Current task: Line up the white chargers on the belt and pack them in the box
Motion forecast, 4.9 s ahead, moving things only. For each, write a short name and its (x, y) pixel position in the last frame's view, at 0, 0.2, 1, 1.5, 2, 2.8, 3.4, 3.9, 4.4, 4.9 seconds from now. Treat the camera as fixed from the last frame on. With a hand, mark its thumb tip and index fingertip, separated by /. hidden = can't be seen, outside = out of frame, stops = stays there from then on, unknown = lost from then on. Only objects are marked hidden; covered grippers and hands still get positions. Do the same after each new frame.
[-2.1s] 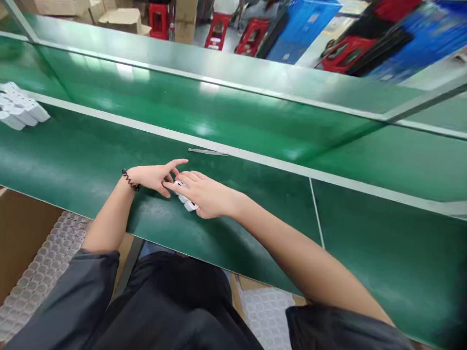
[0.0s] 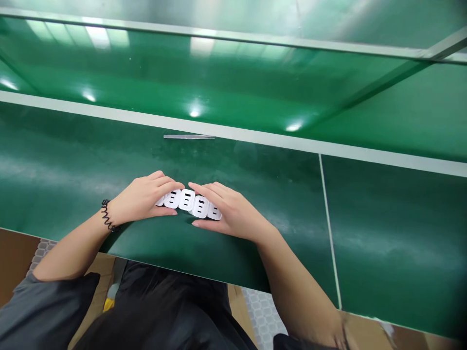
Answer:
white charger: (161, 200) (160, 201) (159, 196) (159, 195) (159, 196) (159, 202) (177, 206) (171, 201) stops
white charger: (173, 198) (173, 198) (173, 198) (173, 198) (173, 198) (172, 199) (189, 205) (186, 200) stops
white charger: (187, 199) (187, 200) (187, 200) (187, 200) (187, 200) (186, 202) (194, 201) (200, 201) (203, 207) (204, 206)
white charger: (214, 211) (214, 212) (236, 173) stops
left hand: (177, 211)/(181, 189) (176, 212)/(182, 187) (162, 211)/(174, 180) (159, 210)/(171, 183) (166, 213)/(174, 183) (179, 220)/(183, 192) (187, 221)/(191, 194) (184, 216)/(184, 191) stops
right hand: (194, 220)/(188, 186) (195, 217)/(191, 187) (224, 180)/(235, 147) (223, 182)/(232, 151) (210, 194)/(216, 163) (186, 218)/(185, 184) unknown

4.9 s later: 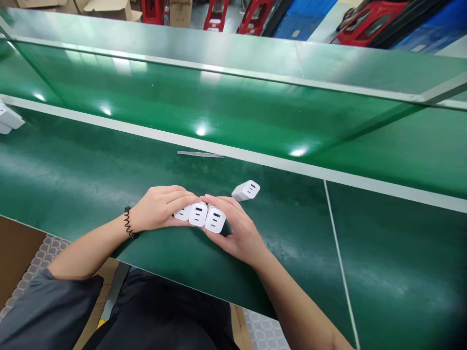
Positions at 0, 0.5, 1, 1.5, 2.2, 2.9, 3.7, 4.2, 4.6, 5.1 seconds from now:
white charger: (198, 214) (199, 215) (199, 216) (199, 217) (196, 215) (196, 215) (195, 202) stops
white charger: (215, 220) (215, 221) (217, 223) (217, 225) (210, 221) (209, 222) (212, 207) (213, 210) (216, 211) (220, 207)
left hand: (197, 224)/(200, 201) (197, 224)/(201, 202) (198, 226)/(202, 203) (200, 227)/(202, 204) (195, 225)/(194, 205) (195, 228)/(197, 204) (195, 211)/(196, 193) stops
right hand: (206, 223)/(205, 198) (205, 223)/(204, 198) (206, 225)/(206, 198) (207, 226)/(207, 199) (204, 223)/(197, 204) (200, 229)/(198, 198) (213, 213)/(211, 199) (214, 215)/(212, 199) (216, 216)/(215, 200) (213, 219)/(212, 197)

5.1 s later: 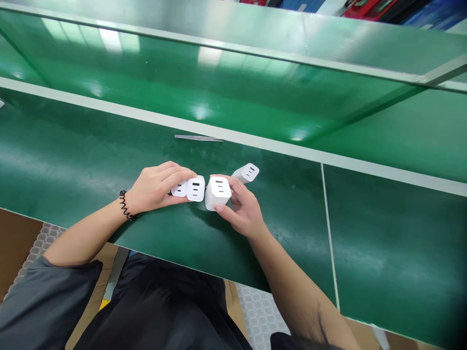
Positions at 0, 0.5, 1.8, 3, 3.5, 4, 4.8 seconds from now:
white charger: (196, 189) (195, 188) (192, 188) (184, 189) (191, 191) (191, 191) (190, 195)
white charger: (219, 191) (222, 191) (216, 190) (198, 194) (208, 195) (207, 196) (204, 197)
white charger: hidden hidden hidden (212, 199) (223, 205) (224, 206) (217, 204)
left hand: (195, 197)/(194, 178) (196, 197)/(195, 178) (192, 196)/(189, 178) (183, 200)/(187, 181) (191, 196)/(195, 176) (191, 198)/(195, 177) (177, 205)/(192, 178)
right hand: (212, 202)/(211, 180) (216, 206)/(213, 179) (211, 201)/(213, 178) (194, 202)/(194, 184) (204, 200)/(207, 183) (205, 201)/(208, 185) (197, 204)/(200, 182)

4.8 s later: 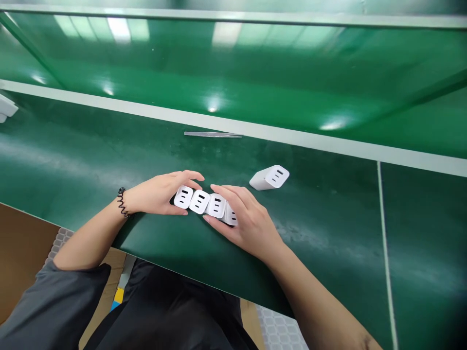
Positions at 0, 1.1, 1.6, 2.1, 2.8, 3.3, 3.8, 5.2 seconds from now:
white charger: (216, 205) (222, 209) (221, 210) (222, 207) (228, 203) (226, 211) (230, 210) (222, 200)
white charger: (231, 215) (238, 221) (238, 220) (238, 218) (249, 210) (250, 212) (253, 209) (246, 207)
left hand: (185, 212)/(202, 183) (196, 205)/(208, 190) (194, 205)/(207, 190) (195, 210)/(205, 189) (193, 216)/(202, 192) (191, 217)/(201, 196) (192, 219)/(201, 198) (190, 210)/(199, 197)
right hand: (208, 212)/(212, 189) (214, 211)/(214, 192) (214, 210)/(213, 188) (211, 211)/(214, 187) (216, 216)/(217, 186) (223, 216)/(215, 190) (225, 207)/(223, 193) (241, 202)/(249, 174)

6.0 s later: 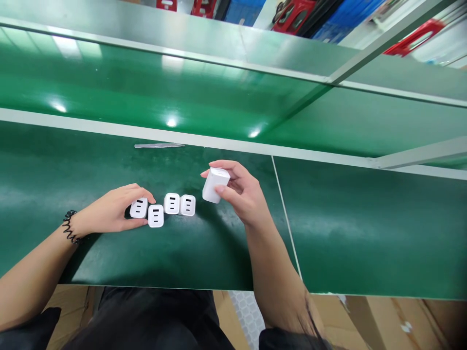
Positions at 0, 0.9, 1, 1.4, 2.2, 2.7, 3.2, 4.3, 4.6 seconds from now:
white charger: (171, 203) (171, 203) (171, 203) (175, 206) (182, 210) (181, 209) (175, 199) (170, 208) (168, 209)
white charger: (216, 185) (204, 178) stops
left hand: (147, 219)/(153, 206) (158, 227)/(159, 206) (157, 225)/(159, 205) (156, 224)/(158, 204) (156, 224)/(158, 204) (156, 224)/(157, 203) (155, 223)/(156, 203) (148, 223)/(157, 202) (150, 226)/(158, 204)
right hand: (212, 185)/(212, 168) (200, 186)/(200, 168) (202, 184)/(198, 165) (175, 211)/(174, 197) (184, 205)/(181, 195) (184, 206)/(179, 194) (178, 208)/(173, 187) (176, 219)/(166, 196) (174, 219)/(165, 195)

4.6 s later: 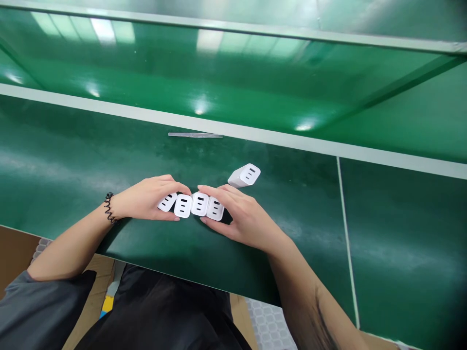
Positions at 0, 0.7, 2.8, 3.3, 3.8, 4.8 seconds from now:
pair of white chargers: hidden hidden outside outside (23, 138) (172, 167)
left hand: (179, 218)/(188, 196) (182, 218)/(188, 194) outside outside (36, 140)/(17, 122) (165, 181)/(175, 140)

